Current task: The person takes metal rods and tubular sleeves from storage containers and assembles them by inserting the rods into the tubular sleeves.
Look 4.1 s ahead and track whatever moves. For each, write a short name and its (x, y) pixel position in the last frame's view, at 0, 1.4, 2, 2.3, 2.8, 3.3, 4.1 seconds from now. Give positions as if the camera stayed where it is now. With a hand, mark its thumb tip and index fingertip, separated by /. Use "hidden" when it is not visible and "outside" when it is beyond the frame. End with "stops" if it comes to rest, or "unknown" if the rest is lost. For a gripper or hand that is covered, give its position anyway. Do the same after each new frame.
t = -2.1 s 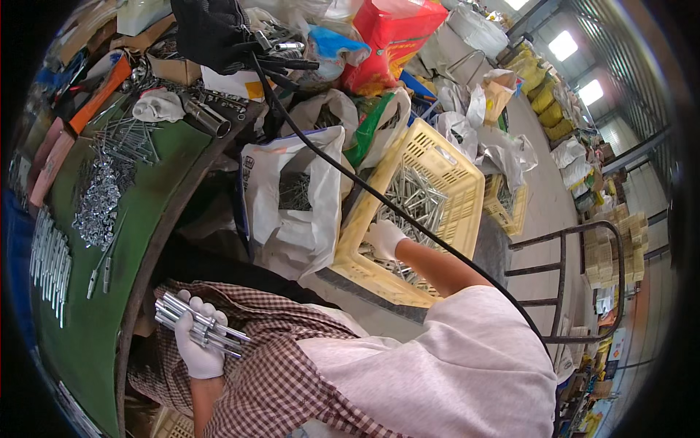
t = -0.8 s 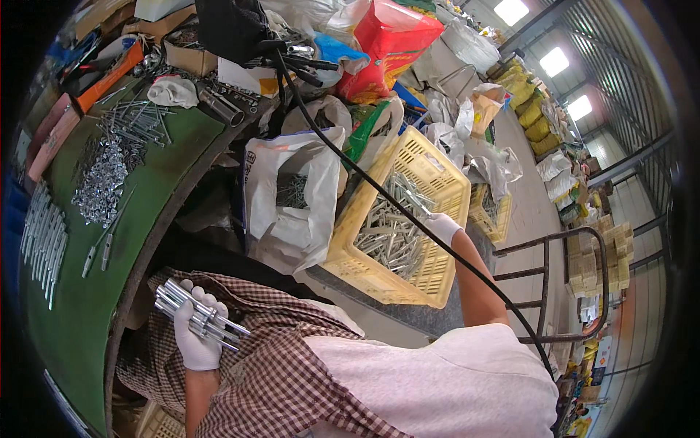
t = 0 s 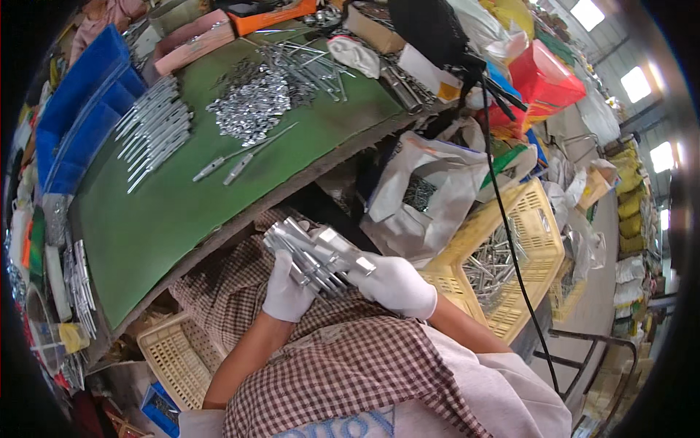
bundle of metal tubular sleeves: (303, 256) (166, 256) (149, 199) (146, 249) (167, 248) (184, 239) (186, 273)
metal rod with thick end: (215, 165) (215, 165) (215, 165) (215, 165) (214, 175) (91, 55) (88, 189)
left hand: (278, 245)/(305, 229) (224, 250)/(198, 197) (191, 217)/(147, 201) (174, 242)/(139, 232) (173, 242)/(149, 235) (147, 234)/(158, 229) (141, 264)/(161, 251)
right hand: (351, 275)/(349, 267) (172, 305)/(109, 211) (112, 213)/(98, 182) (133, 143)/(125, 120) (232, 170)/(226, 164) (120, 50)/(116, 25) (109, 205)/(87, 192)

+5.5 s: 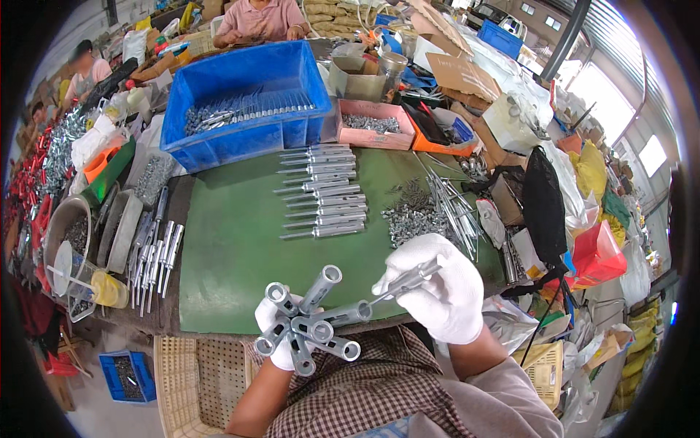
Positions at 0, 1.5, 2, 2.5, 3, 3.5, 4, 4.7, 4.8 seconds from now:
bundle of metal tubular sleeves: (307, 324) (302, 334) (282, 324) (185, 245) (211, 240) (238, 239) (239, 240) (228, 238) (217, 244)
metal rod with thick end: hidden hidden hidden hidden hidden hidden (229, 120) (252, 59) (306, 75)
left hand: (268, 300)/(286, 294) (265, 303)/(282, 306) (259, 310)/(261, 294) (205, 233)/(205, 223) (187, 239)/(193, 217) (201, 222)/(221, 221) (205, 223)/(227, 223) (189, 226)/(211, 223) (188, 229)/(201, 215)
right hand: (390, 296)/(391, 264) (386, 273)/(381, 251) (370, 212)/(373, 209) (343, 188)/(345, 185) (313, 126)/(314, 121) (237, 115)/(234, 113) (237, 122)/(239, 119) (258, 66)/(255, 58) (315, 81)/(309, 74)

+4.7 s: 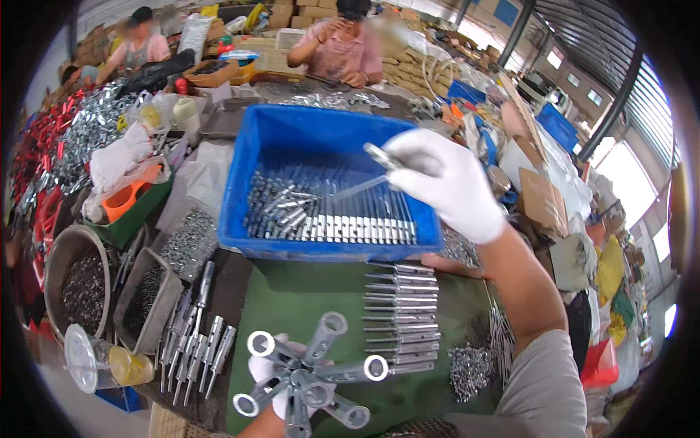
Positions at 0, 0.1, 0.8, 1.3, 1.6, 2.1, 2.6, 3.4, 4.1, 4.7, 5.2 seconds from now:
bundle of metal tubular sleeves: (308, 378) (291, 379) (321, 389) (323, 372) (316, 372) (318, 364) (327, 339) (329, 352) (340, 359) (347, 365) (345, 350)
metal rod with thick end: (382, 164) (446, 220) (512, 310) hidden hidden hidden hidden hidden hidden hidden hidden
metal rod with thick end: hidden hidden hidden hidden hidden (322, 192) (444, 200) (385, 343) (407, 341) (401, 342) hidden
left hand: (254, 351)/(285, 355) (249, 348)/(273, 344) (264, 343)/(295, 356) (282, 343)/(314, 356) (286, 348)/(312, 357) (286, 352)/(293, 346) (322, 343)/(295, 322) (320, 336)/(316, 336) (351, 362)/(332, 348) (362, 364)/(352, 337) (351, 361)/(319, 330)
right hand: (391, 182)/(385, 162) (457, 235)/(449, 218) (512, 314)/(512, 312) (331, 215)/(317, 210) (333, 221)/(317, 221) (329, 218)/(323, 219) (424, 226)/(409, 122) (367, 357)/(350, 350) (386, 351)/(371, 340) (389, 374)/(361, 344) (341, 219)/(322, 213)

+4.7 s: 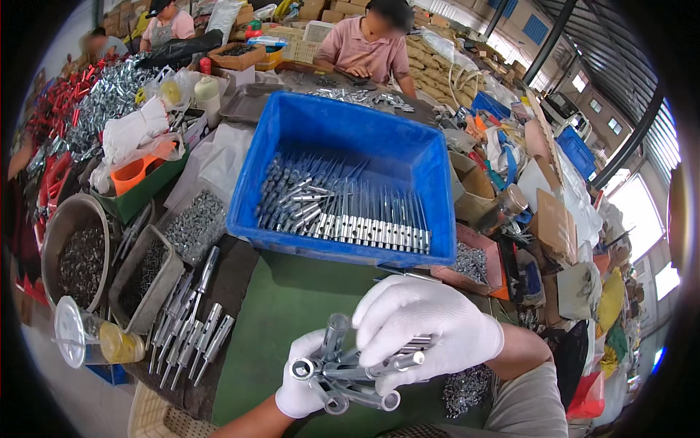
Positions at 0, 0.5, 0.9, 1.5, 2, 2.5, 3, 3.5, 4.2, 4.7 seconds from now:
bundle of metal tubular sleeves: (343, 372) (343, 357) (330, 341) (355, 342) (371, 360) (375, 379) (372, 383) (371, 383) (380, 382) (380, 380)
metal rod with thick end: hidden hidden (330, 219) (421, 213) (379, 312) (409, 335) (414, 342) (412, 345) hidden hidden
left hand: (358, 373)/(352, 345) (348, 369)/(320, 334) (335, 354)/(303, 315) (358, 357)/(323, 318) (359, 368)/(340, 328) (364, 382)/(352, 341) (361, 387)/(351, 345) (359, 389)/(345, 343) (358, 388)/(344, 349) (353, 378)/(346, 343)
right hand: (387, 391)/(364, 358) (357, 224)/(338, 215) (356, 222)/(343, 220) (411, 224)/(397, 140) (378, 332)/(353, 294) (395, 347)/(383, 327) (396, 353)/(382, 334) (387, 361)/(371, 344) (317, 161)/(305, 160) (310, 169)/(297, 165)

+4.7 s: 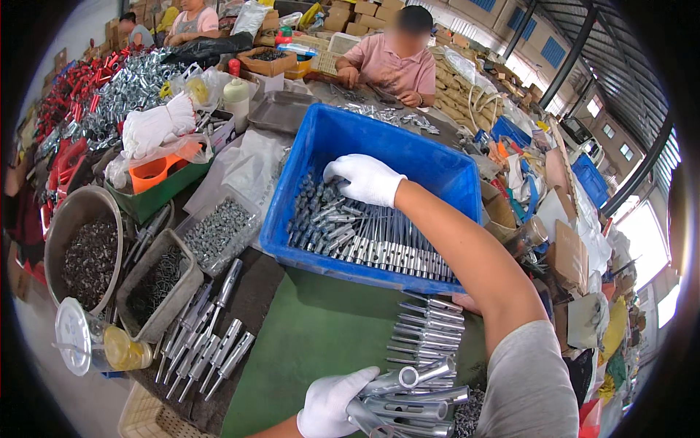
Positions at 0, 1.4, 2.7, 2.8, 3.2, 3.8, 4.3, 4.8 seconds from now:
bundle of metal tubular sleeves: (405, 403) (372, 363) (378, 398) (380, 396) (401, 389) (398, 385) (385, 382) (351, 381)
metal rod with thick end: (331, 182) (512, 269) (422, 421) hidden hidden hidden hidden hidden
metal rod with thick end: hidden hidden hidden hidden hidden (337, 203) (402, 193) (507, 353)
left hand: (377, 401)/(374, 367) (373, 376)/(345, 341) (389, 396)/(375, 360) (390, 398)/(377, 361) (386, 396)/(376, 358) (385, 392)/(376, 354) (377, 388)/(362, 353) (336, 373)/(334, 355)
right hand: (343, 186)/(331, 181) (535, 254)/(511, 253) (410, 422)/(393, 414) (410, 424)/(384, 410) (369, 221)/(366, 216) (352, 210)/(345, 202) (417, 193)/(392, 178) (515, 360)/(508, 351)

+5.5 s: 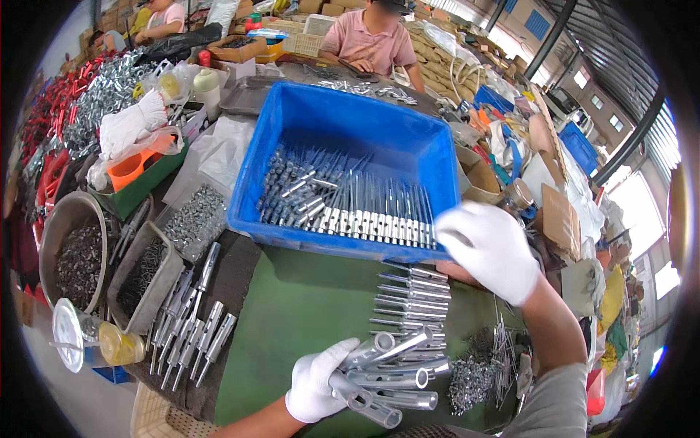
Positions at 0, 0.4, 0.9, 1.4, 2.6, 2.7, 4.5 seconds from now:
bundle of metal tubular sleeves: (381, 378) (385, 376) (384, 370) (379, 370) (366, 378) (362, 380) (346, 347)
metal rod with thick end: hidden (328, 185) (344, 134) (425, 185) hidden hidden hidden
left hand: (359, 383)/(352, 341) (355, 372)/(354, 350) (365, 374)/(356, 342) (367, 375)/(351, 342) (348, 383)/(342, 348) (339, 385)/(336, 350) (341, 359)/(328, 329)
right hand: (449, 242)/(449, 237) (336, 186)/(341, 181) (347, 141)/(347, 139) (428, 191)/(415, 181) (462, 268)/(461, 264) (464, 267)/(464, 263) (511, 190)/(505, 189)

